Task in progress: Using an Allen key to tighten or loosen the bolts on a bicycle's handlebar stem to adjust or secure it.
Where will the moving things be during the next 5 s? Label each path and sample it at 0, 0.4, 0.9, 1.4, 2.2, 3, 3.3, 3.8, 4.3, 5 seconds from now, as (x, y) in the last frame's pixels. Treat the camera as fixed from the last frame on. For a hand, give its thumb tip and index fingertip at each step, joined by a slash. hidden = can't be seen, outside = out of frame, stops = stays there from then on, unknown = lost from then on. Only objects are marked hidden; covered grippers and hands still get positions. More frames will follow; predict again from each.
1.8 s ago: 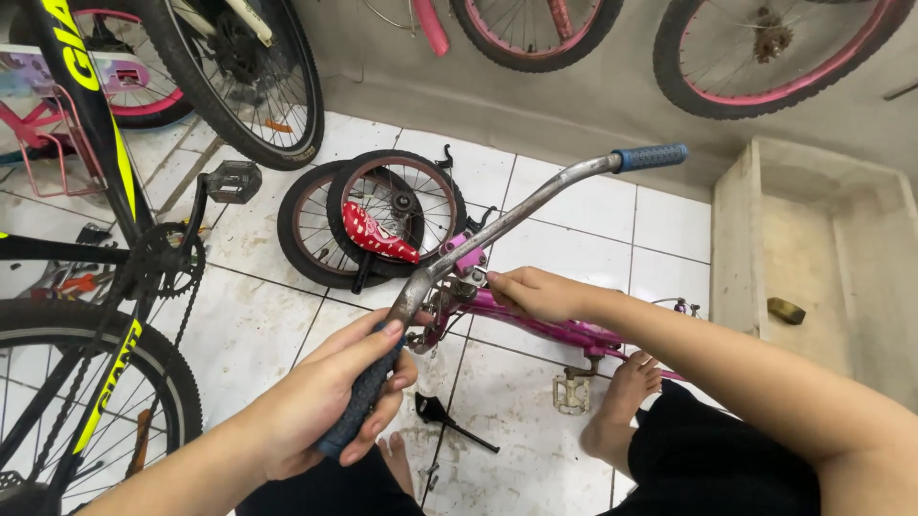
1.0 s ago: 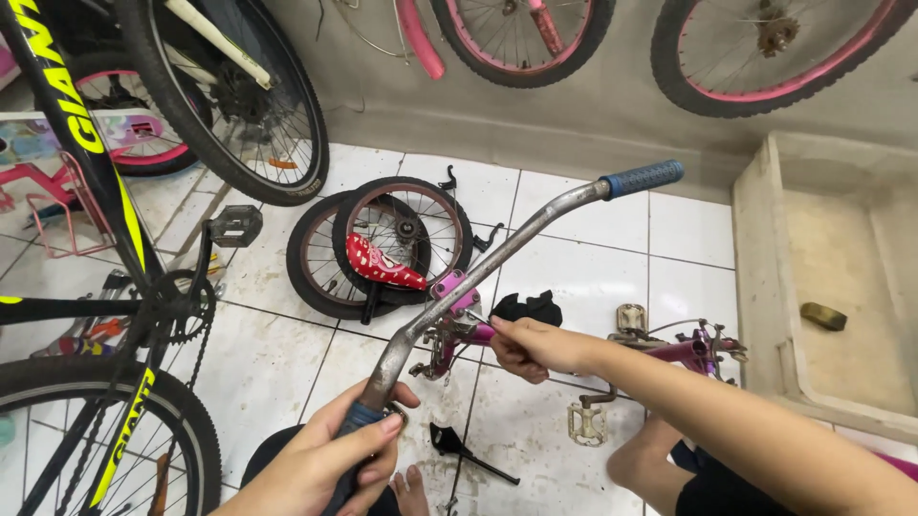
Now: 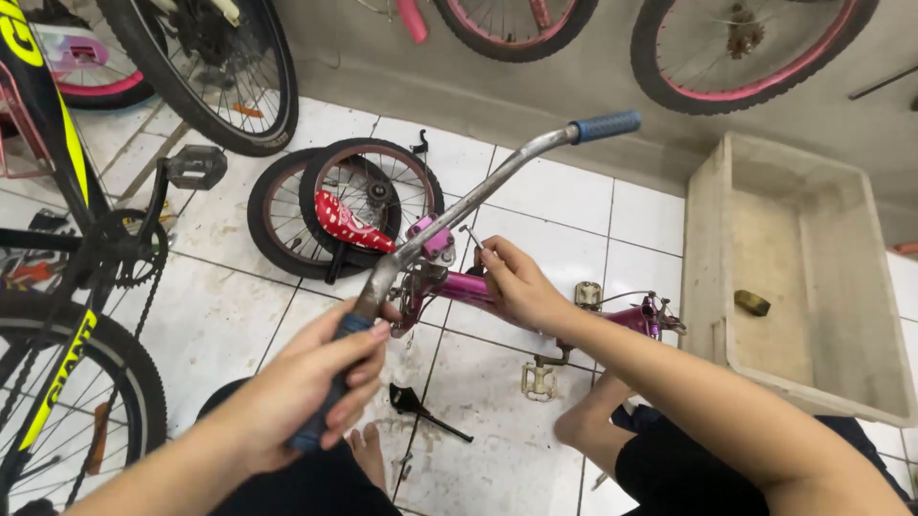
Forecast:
pink bicycle frame with silver handlebar: (430, 238) (425, 235) (424, 238) (432, 238) (440, 246) (445, 260) (443, 231) (443, 221) (437, 220) (431, 217)
metal Allen key: (475, 241) (454, 260) (460, 268) (464, 262) (461, 282) (461, 303) (451, 259) (471, 223) (470, 237) (469, 234)
left hand: (379, 326)/(407, 322) (360, 322)/(391, 317) (357, 325)/(391, 318) (360, 326)/(379, 331) (469, 386)/(474, 361) (399, 371)/(429, 359) (402, 293)/(424, 290) (400, 269)/(422, 262) (387, 269)/(409, 262) (378, 280)/(405, 276)
right hand: (487, 253)/(474, 265) (465, 271)/(463, 288) (472, 279)/(469, 293) (477, 270)/(472, 285) (471, 279)/(468, 315) (467, 292)/(459, 324) (463, 268)/(447, 282) (482, 233)/(465, 243) (485, 244)/(470, 260) (486, 242)/(475, 253)

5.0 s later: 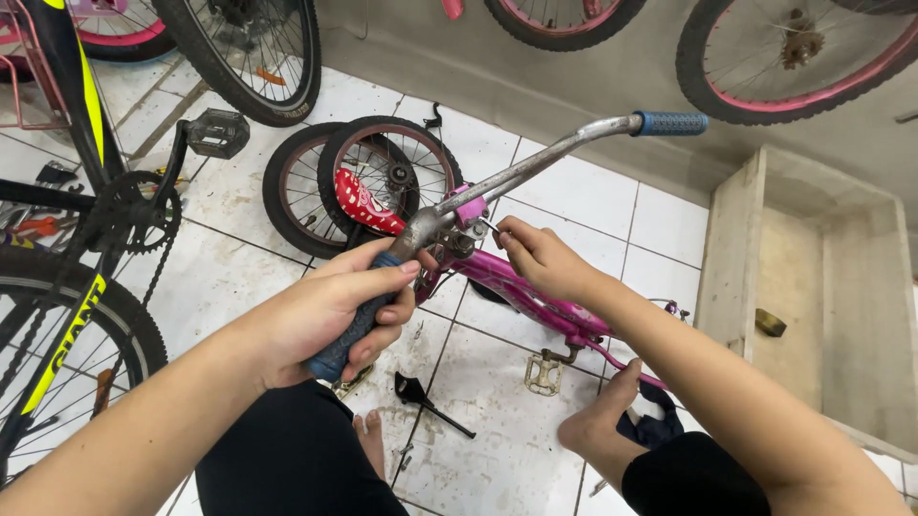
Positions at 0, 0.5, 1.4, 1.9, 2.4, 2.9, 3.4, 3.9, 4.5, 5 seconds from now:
metal Allen key: (491, 226) (478, 256) (507, 277) (506, 282) (494, 242) (490, 238) (489, 238) (486, 236) (481, 295) (482, 234)
left hand: (408, 261)/(431, 261) (410, 272)/(425, 270) (400, 283)/(430, 282) (405, 282)/(431, 284) (407, 283)/(434, 283) (408, 280)/(434, 283) (406, 279)/(432, 282) (404, 280)/(433, 280) (416, 275)/(436, 275) (411, 281)/(438, 285)
right hand: (507, 236)/(494, 247) (492, 259)/(484, 275) (492, 241)/(505, 275) (488, 241)/(501, 275) (499, 247)/(501, 281) (491, 241)/(500, 277) (493, 244)/(506, 278) (488, 242)/(497, 272) (449, 264)/(458, 293) (490, 245)/(480, 242)

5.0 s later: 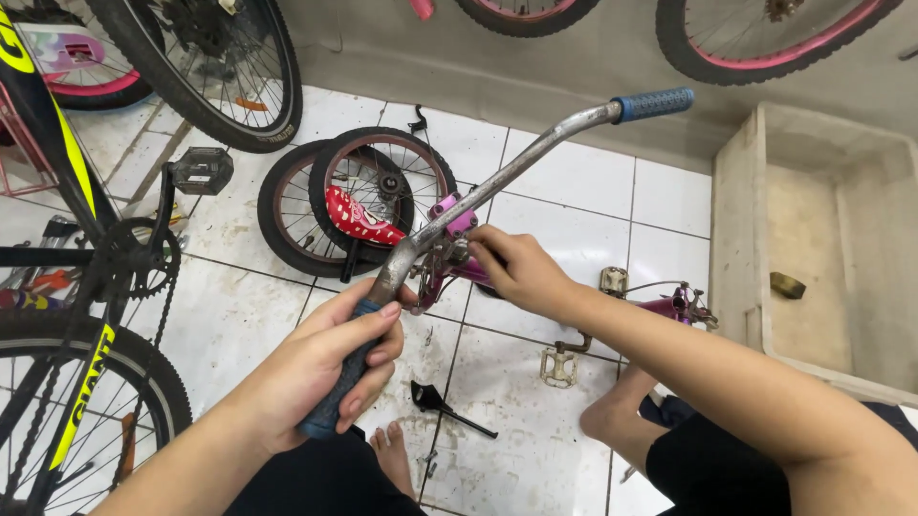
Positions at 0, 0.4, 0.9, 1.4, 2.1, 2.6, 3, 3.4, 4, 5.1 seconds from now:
pink bicycle frame with silver handlebar: (452, 215) (450, 213) (451, 216) (448, 216) (431, 222) (432, 227) (439, 228) (438, 227) (446, 223) (454, 225)
metal Allen key: (466, 241) (478, 221) (474, 225) (474, 233) (542, 224) (530, 200) (541, 194) (550, 191) (551, 189) (495, 226)
left hand: (389, 304)/(420, 303) (391, 303)/(419, 300) (393, 305)/(422, 299) (393, 303)/(419, 299) (389, 302)/(414, 300) (387, 301)/(416, 296) (391, 302)/(420, 295) (399, 297)/(426, 290) (397, 293)/(425, 286) (397, 323)/(432, 315)
right hand: (476, 251)/(465, 248) (487, 234)/(481, 226) (483, 239)/(474, 229) (482, 247)/(471, 236) (463, 236)/(450, 226) (458, 239)/(448, 226) (464, 235)/(467, 228) (465, 232)/(470, 224) (463, 230)/(482, 223) (494, 233)/(532, 239)

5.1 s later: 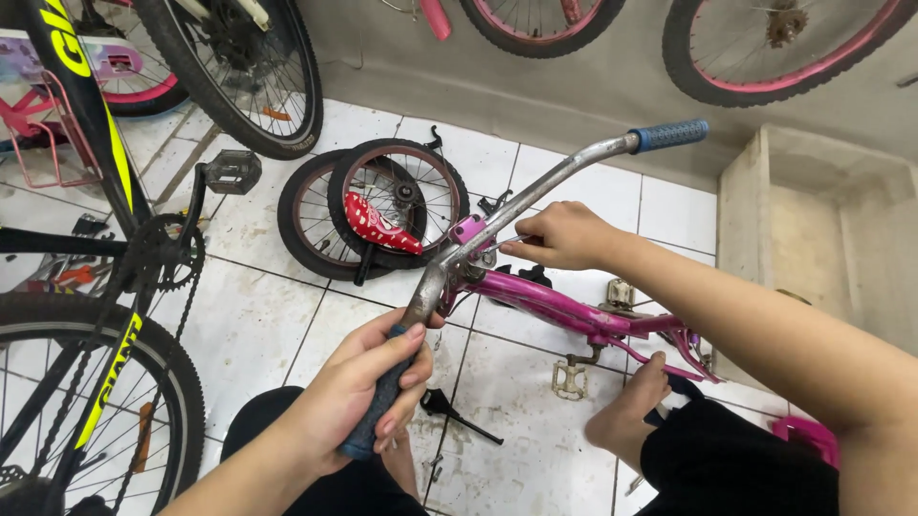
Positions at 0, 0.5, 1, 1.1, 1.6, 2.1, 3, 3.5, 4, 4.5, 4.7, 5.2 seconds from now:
pink bicycle frame with silver handlebar: (470, 238) (472, 228) (465, 231) (464, 230) (455, 235) (450, 242) (472, 235) (470, 233) (471, 232) (474, 244) (469, 238) (477, 236)
metal Allen key: (505, 242) hidden hidden hidden (513, 251) (514, 240) (555, 200) (488, 248) (483, 251) (488, 274) (501, 277) (491, 271)
left hand: (415, 329)/(447, 324) (433, 335)/(448, 325) (425, 357)/(442, 334) (426, 363)/(440, 339) (425, 362)/(443, 340) (426, 365)/(447, 342) (420, 349)/(450, 331) (433, 353)/(460, 331) (443, 353)/(468, 325) (431, 364)/(453, 345) (438, 365)/(451, 342) (434, 368)/(446, 350)
right hand: (505, 249)/(541, 255) (497, 245)/(549, 257) (495, 251)/(548, 257) (497, 252)/(551, 259) (492, 261)/(544, 272) (492, 254)/(521, 251) (491, 252)/(478, 244) (496, 257)/(495, 259) (489, 260)/(487, 268) (482, 276)/(510, 319) (493, 253)/(517, 291) (506, 267)/(532, 310)

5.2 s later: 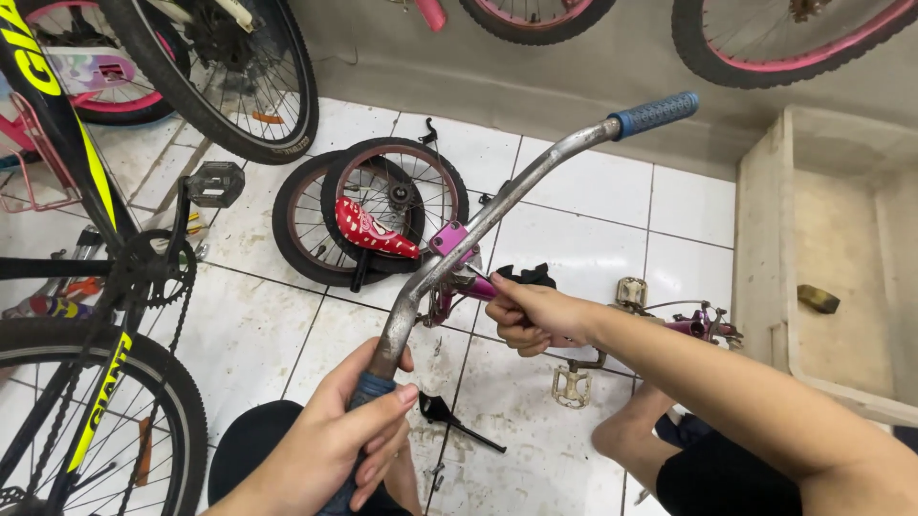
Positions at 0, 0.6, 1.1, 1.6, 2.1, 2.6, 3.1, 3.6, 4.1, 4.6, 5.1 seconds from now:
pink bicycle frame with silver handlebar: (453, 245) (447, 269) (440, 259) (440, 271) (442, 266) (441, 265) (443, 262) (449, 268) (460, 292) (451, 297) (442, 275)
metal Allen key: (479, 275) (477, 300) (470, 277) (479, 283) (476, 283) (477, 279) (471, 277) (473, 292) (479, 328) (476, 331) (470, 303)
left hand: (408, 389)/(423, 367) (426, 439)/(436, 405) (456, 403)/(458, 364) (414, 408)/(430, 380) (413, 404)/(433, 375) (401, 393)/(428, 368) (368, 378)/(398, 363) (381, 420)/(391, 384) (384, 477)/(390, 443) (381, 454)/(412, 460) (446, 451)/(442, 412)
right hand: (495, 271)/(523, 316) (488, 302)/(498, 352) (483, 283)/(470, 307) (494, 293)/(487, 321) (490, 296)/(485, 322) (490, 289)/(491, 320) (487, 285)/(504, 308) (487, 292)/(521, 340) (494, 326)/(520, 353) (484, 330)/(506, 359) (480, 299)/(493, 335)

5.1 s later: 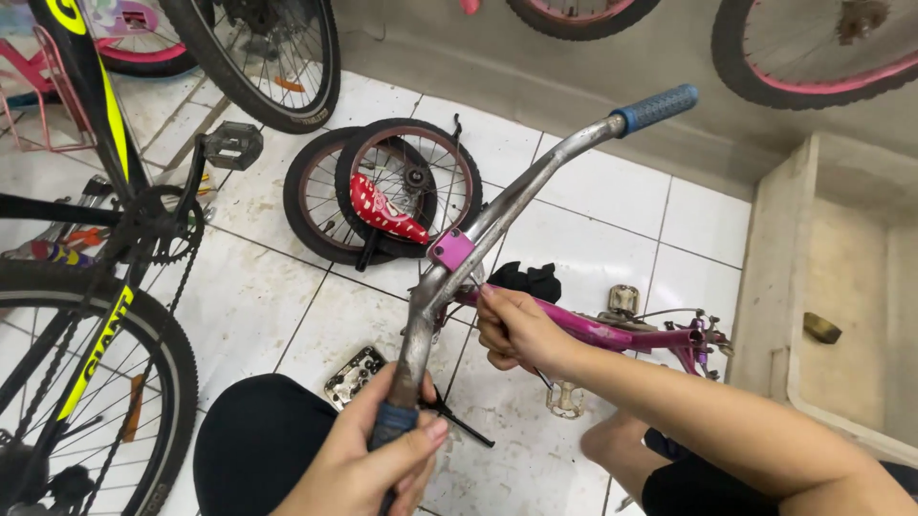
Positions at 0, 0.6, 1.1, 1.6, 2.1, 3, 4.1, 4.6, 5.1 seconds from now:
pink bicycle frame with silver handlebar: (453, 252) (454, 239) (455, 226) (452, 220) (464, 221) (474, 281) (451, 248) (449, 241) (456, 248)
metal Allen key: (478, 285) (517, 247) (497, 227) (499, 227) (493, 232) (507, 304) (495, 253) (480, 250) (521, 439)
left hand: (440, 431)/(440, 392) (414, 342)/(442, 312) (389, 357)/(437, 302) (363, 353)/(423, 304) (381, 342)/(436, 290) (341, 472)/(402, 375) (381, 419)/(415, 326) (399, 380)/(431, 295) (348, 381)/(426, 273)
right hand: (489, 282)/(499, 320) (526, 262)/(521, 260) (515, 237)/(508, 242) (518, 234)/(504, 227) (509, 237)/(503, 244) (521, 302)/(552, 329) (509, 266)/(514, 269) (496, 266)/(490, 272) (534, 411)/(521, 404)

